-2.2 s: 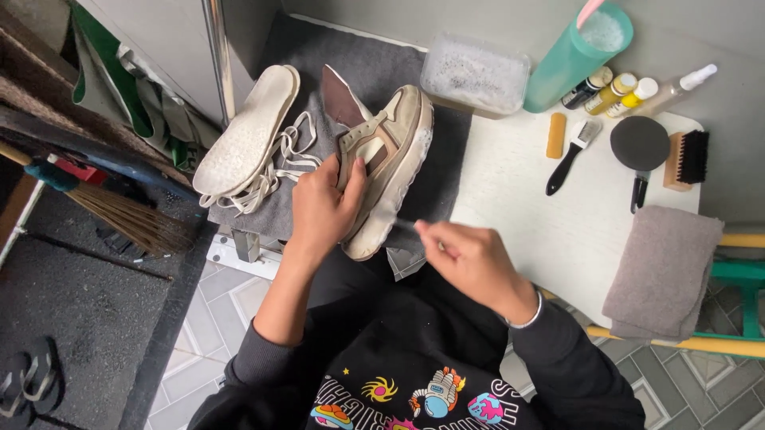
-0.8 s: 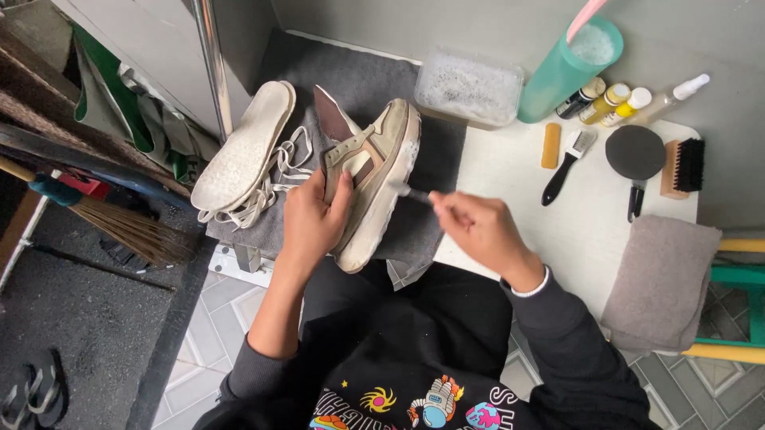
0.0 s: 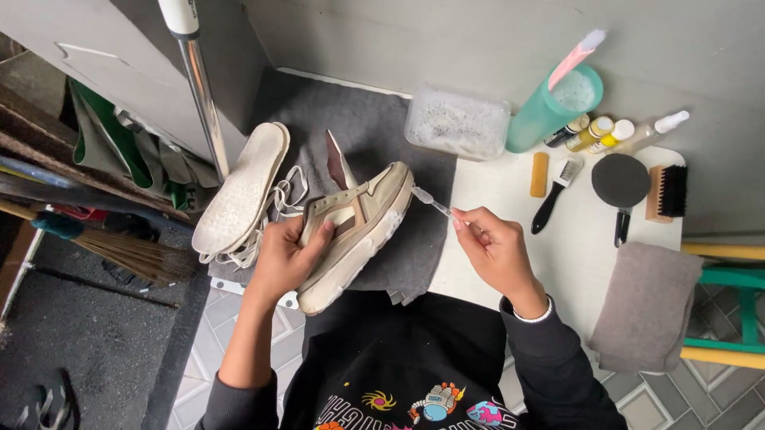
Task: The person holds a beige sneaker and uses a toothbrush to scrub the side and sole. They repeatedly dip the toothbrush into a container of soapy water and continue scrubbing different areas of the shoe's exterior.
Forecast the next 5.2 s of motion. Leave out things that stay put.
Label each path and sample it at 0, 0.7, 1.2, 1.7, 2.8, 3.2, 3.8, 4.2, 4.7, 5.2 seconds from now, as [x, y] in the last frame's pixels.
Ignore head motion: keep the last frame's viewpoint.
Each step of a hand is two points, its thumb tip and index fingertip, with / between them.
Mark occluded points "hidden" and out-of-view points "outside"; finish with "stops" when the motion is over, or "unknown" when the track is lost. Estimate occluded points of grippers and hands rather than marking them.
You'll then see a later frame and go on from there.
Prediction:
clear toothbrush with white bristles: [446, 211] [407, 249] [411, 236] [431, 216] [439, 205] [429, 219] [446, 189] [437, 200] stops
right hand: [460, 223]/[452, 221] [426, 261]/[423, 267] [424, 252]/[422, 256] [440, 229]/[439, 235] [448, 215]/[442, 216] [446, 227]/[441, 231] [458, 200]/[453, 201] [448, 210]/[444, 214] stops

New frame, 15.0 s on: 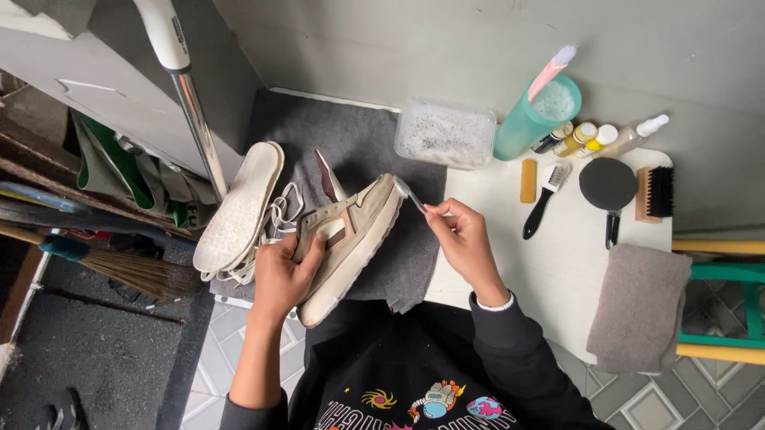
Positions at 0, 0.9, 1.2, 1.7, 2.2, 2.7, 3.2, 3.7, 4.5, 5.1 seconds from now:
clear toothbrush with white bristles: [422, 209] [423, 217] [421, 224] [422, 226] [425, 212] [424, 200] [435, 206] [406, 229] [416, 223] [405, 229]
right hand: [432, 218]/[426, 220] [432, 231]/[422, 227] [430, 240]/[421, 237] [434, 239]/[427, 238] [434, 221]/[429, 222] [433, 204]/[428, 208] [446, 217]/[441, 216] [408, 246]/[402, 243] [418, 238]/[416, 239] [407, 242]/[402, 242]

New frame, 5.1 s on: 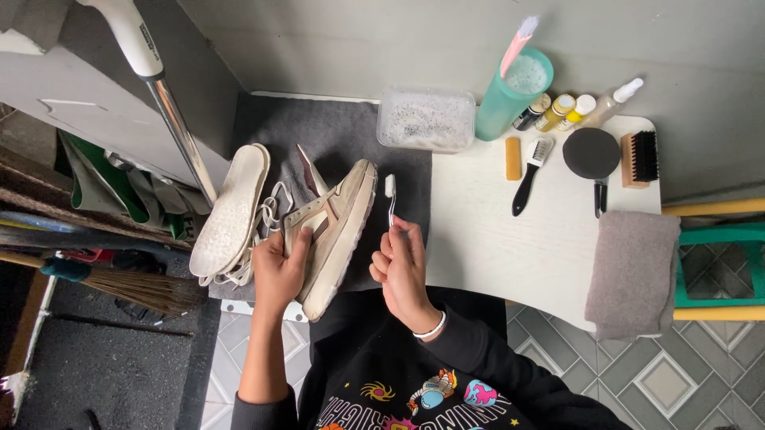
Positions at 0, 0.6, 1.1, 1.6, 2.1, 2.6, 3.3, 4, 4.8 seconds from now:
beige sneaker: [335, 235] [334, 235] [332, 235] [335, 235] [337, 232] [341, 227] [344, 217] [367, 227] [371, 228]
clear toothbrush with white bristles: [391, 215] [396, 214] [380, 223] [384, 230] [381, 232] [391, 241] [391, 247] [411, 227] [431, 209]
left hand: [302, 231]/[292, 261] [303, 232]/[294, 263] [302, 233]/[294, 264] [305, 235]/[300, 267] [309, 231]/[312, 265] [313, 227]/[314, 259] [311, 219]/[312, 249] [334, 229]/[336, 256] [336, 220]/[339, 247]
right hand: [394, 227]/[389, 228] [400, 225]/[397, 226] [383, 240]/[378, 239] [385, 246]/[380, 243] [386, 249]/[379, 248] [396, 258]/[387, 256] [397, 263]/[390, 261] [417, 241]/[417, 246] [432, 225]/[431, 229]

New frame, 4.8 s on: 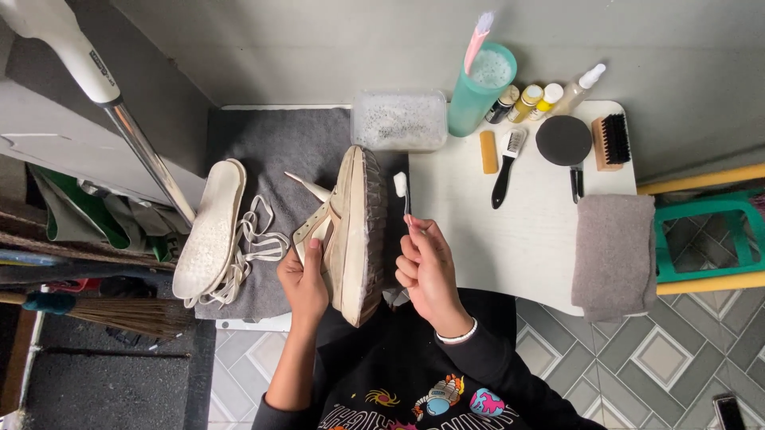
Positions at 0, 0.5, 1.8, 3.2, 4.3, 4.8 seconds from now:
beige sneaker: [349, 234] [350, 240] [348, 232] [344, 227] [327, 217] [325, 217]
clear toothbrush with white bristles: [408, 210] [407, 208] [415, 210] [394, 259] [382, 285] [388, 280]
left hand: [314, 230]/[319, 257] [312, 241]/[316, 265] [316, 226]/[309, 256] [315, 228]/[305, 259] [297, 243]/[313, 265] [295, 244]/[311, 263]
right hand: [410, 226]/[409, 230] [410, 223]/[408, 226] [428, 221]/[421, 221] [406, 268]/[400, 271] [395, 305]/[385, 303] [400, 297]/[394, 298]

